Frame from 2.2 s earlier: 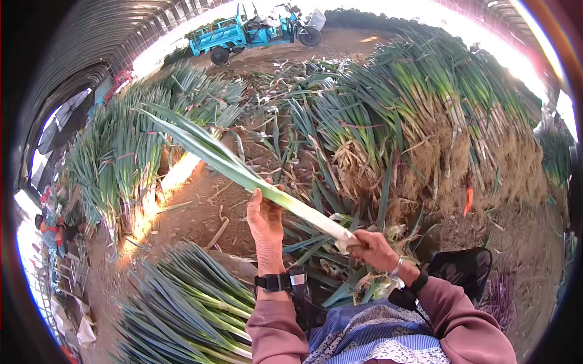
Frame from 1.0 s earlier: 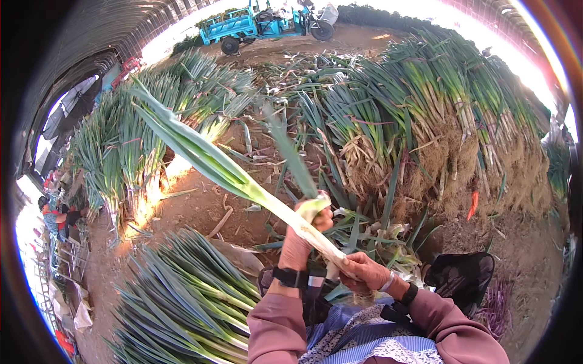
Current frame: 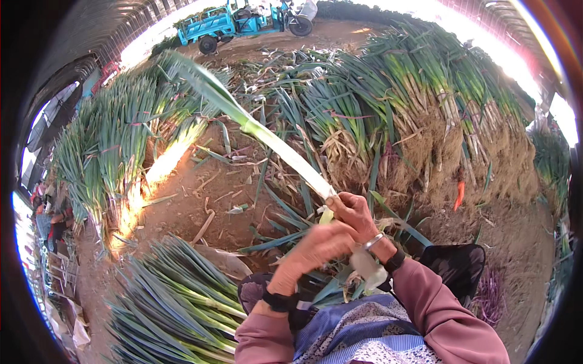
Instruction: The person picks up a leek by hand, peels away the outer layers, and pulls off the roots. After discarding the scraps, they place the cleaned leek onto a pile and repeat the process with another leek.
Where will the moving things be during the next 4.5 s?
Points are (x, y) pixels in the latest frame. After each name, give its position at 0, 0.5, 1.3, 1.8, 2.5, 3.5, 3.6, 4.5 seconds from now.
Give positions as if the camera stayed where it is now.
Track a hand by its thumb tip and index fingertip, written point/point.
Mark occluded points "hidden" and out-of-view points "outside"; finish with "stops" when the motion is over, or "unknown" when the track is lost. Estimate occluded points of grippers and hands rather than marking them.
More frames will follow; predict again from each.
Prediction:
leek with long white stalk: (251, 126) (239, 152) (245, 146) (190, 121) (242, 176) (218, 186) (208, 191) (228, 187)
left hand: (346, 236)/(344, 238) (275, 187)/(276, 185) (252, 176)/(261, 168) (258, 195)/(264, 188) (266, 183)/(267, 172) (227, 190)/(242, 182) (215, 193)/(230, 185) (219, 194)/(248, 194)
right hand: (329, 199)/(333, 209) (317, 221)/(327, 220) (335, 216)/(325, 224) (356, 71)/(356, 71) (311, 211)/(316, 205) (389, 204)/(387, 207) (394, 209)/(393, 211) (315, 210)/(314, 214)

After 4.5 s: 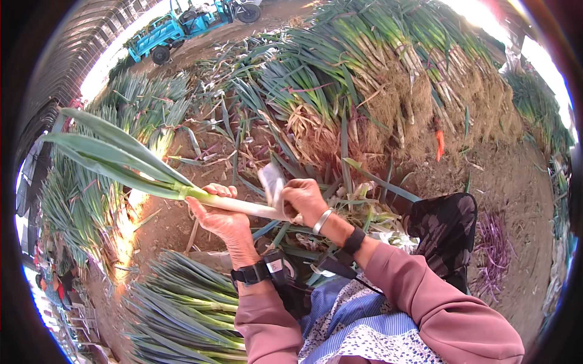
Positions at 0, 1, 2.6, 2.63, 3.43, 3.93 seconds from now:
leek with long white stalk: (189, 193) (173, 204) (166, 202) (166, 196) (158, 182) (162, 215)
left hand: (181, 202)/(209, 195) (168, 202)/(192, 192) (159, 212)/(179, 189) (170, 205)/(188, 186) (206, 170)/(207, 173) (251, 200)/(245, 196)
right hand: (283, 194)/(282, 197) (313, 229)/(315, 217) (322, 237)/(325, 234) (323, 235)/(326, 232) (377, 224)/(377, 214) (292, 223)/(288, 207)

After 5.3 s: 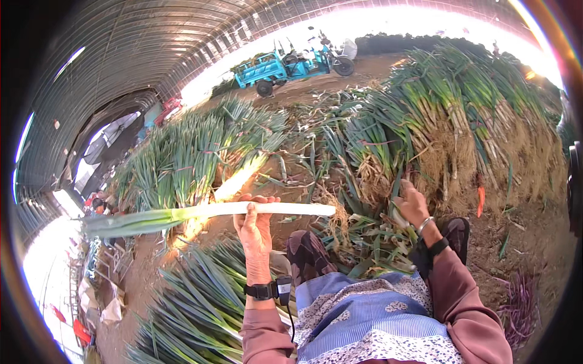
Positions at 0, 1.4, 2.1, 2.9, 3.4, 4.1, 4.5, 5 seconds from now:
leek with long white stalk: (187, 214) (141, 253) outside hidden hidden hidden hidden hidden
leek with drooping leaves: hidden hidden hidden hidden (406, 172) (392, 189) (390, 176) (339, 186)
left hand: (253, 205)/(251, 195) (189, 242)/(191, 239) outside (329, 185)/(332, 185) (336, 190)/(340, 191) (326, 196)/(331, 198) (329, 195)/(332, 196) (334, 185)/(339, 189)
right hand: (395, 195)/(398, 186) (373, 200)/(376, 195) (385, 212)/(388, 213) (394, 207)/(394, 210) (402, 205)/(404, 199) (383, 242)/(393, 240) (404, 223)/(410, 220) (377, 249)/(380, 237)

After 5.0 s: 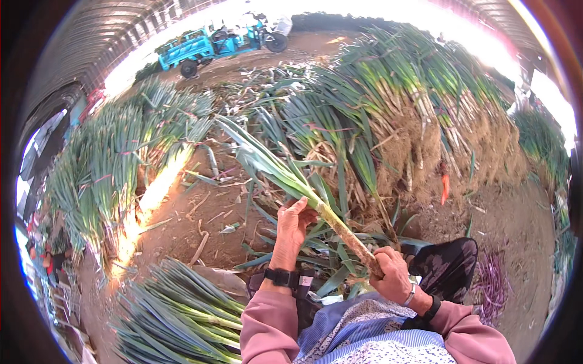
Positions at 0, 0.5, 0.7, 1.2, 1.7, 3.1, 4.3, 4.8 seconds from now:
leek with drooping leaves: (310, 197) (269, 196) (271, 197) (267, 206) (227, 192) (229, 206) (228, 203) (221, 205)
left hand: (303, 196)/(308, 199) (271, 204)/(273, 196) (272, 207)/(272, 197) (273, 206)/(272, 199) (308, 223)/(310, 215) (238, 203)/(233, 200) (233, 202)/(237, 197) (226, 201)/(243, 207)
right hand: (373, 276)/(376, 262) (346, 233)/(351, 220) (349, 230)/(352, 217) (341, 251)/(342, 249) (309, 241)/(303, 246) (276, 225)/(280, 220) (279, 226)/(281, 208) (309, 262)/(316, 249)

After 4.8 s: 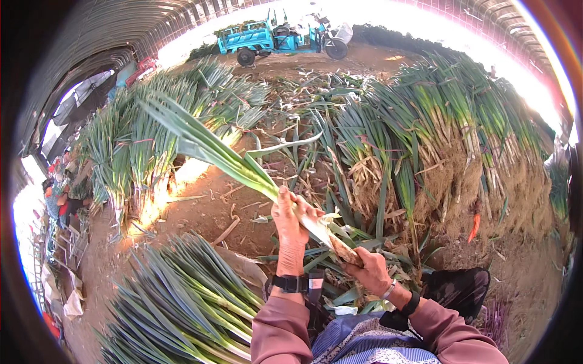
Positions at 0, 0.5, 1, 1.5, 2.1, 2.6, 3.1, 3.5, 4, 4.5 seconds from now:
leek with drooping leaves: (271, 192) (268, 182) (281, 149) (286, 184) (287, 183) (300, 190) (295, 194) (286, 195) (258, 187) (276, 186)
left hand: (281, 189)/(294, 199) (266, 190)/(291, 187) (312, 203)/(318, 194) (285, 190)/(297, 182) (288, 188)/(301, 190) (309, 190)/(311, 192) (306, 190)/(303, 190) (287, 190)/(290, 191) (263, 189)/(277, 191) (286, 186)/(292, 190)
right hand: (342, 267)/(352, 255) (336, 269)/(345, 262) (339, 249)/(348, 243) (324, 224)/(332, 228) (384, 290)/(385, 289) (329, 229)/(336, 216) (332, 224)/(333, 220) (354, 211)/(351, 210) (395, 276)/(395, 273) (353, 268)/(354, 264)

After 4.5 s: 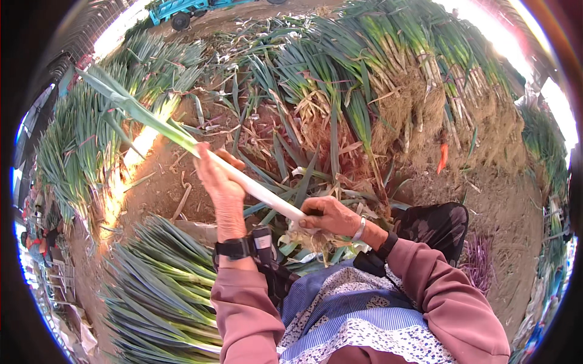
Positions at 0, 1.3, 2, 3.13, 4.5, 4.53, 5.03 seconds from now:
leek with drooping leaves: (196, 148) (185, 164) outside hidden hidden hidden hidden
leek with bent leaf: (361, 127) (361, 127) (361, 127) (368, 136) (280, 146) (280, 147) (280, 141)
left hand: (205, 146)/(216, 147) (200, 154)/(197, 160) outside (312, 169)/(313, 170) (273, 141)/(280, 139) (268, 142)/(277, 140) (267, 150)/(273, 141)
right hand: (303, 221)/(304, 216) (396, 253)/(392, 258) (343, 213)/(339, 207) (372, 177)/(378, 177) (339, 167)/(341, 150) (336, 167)/(338, 149) (334, 174)/(337, 156)

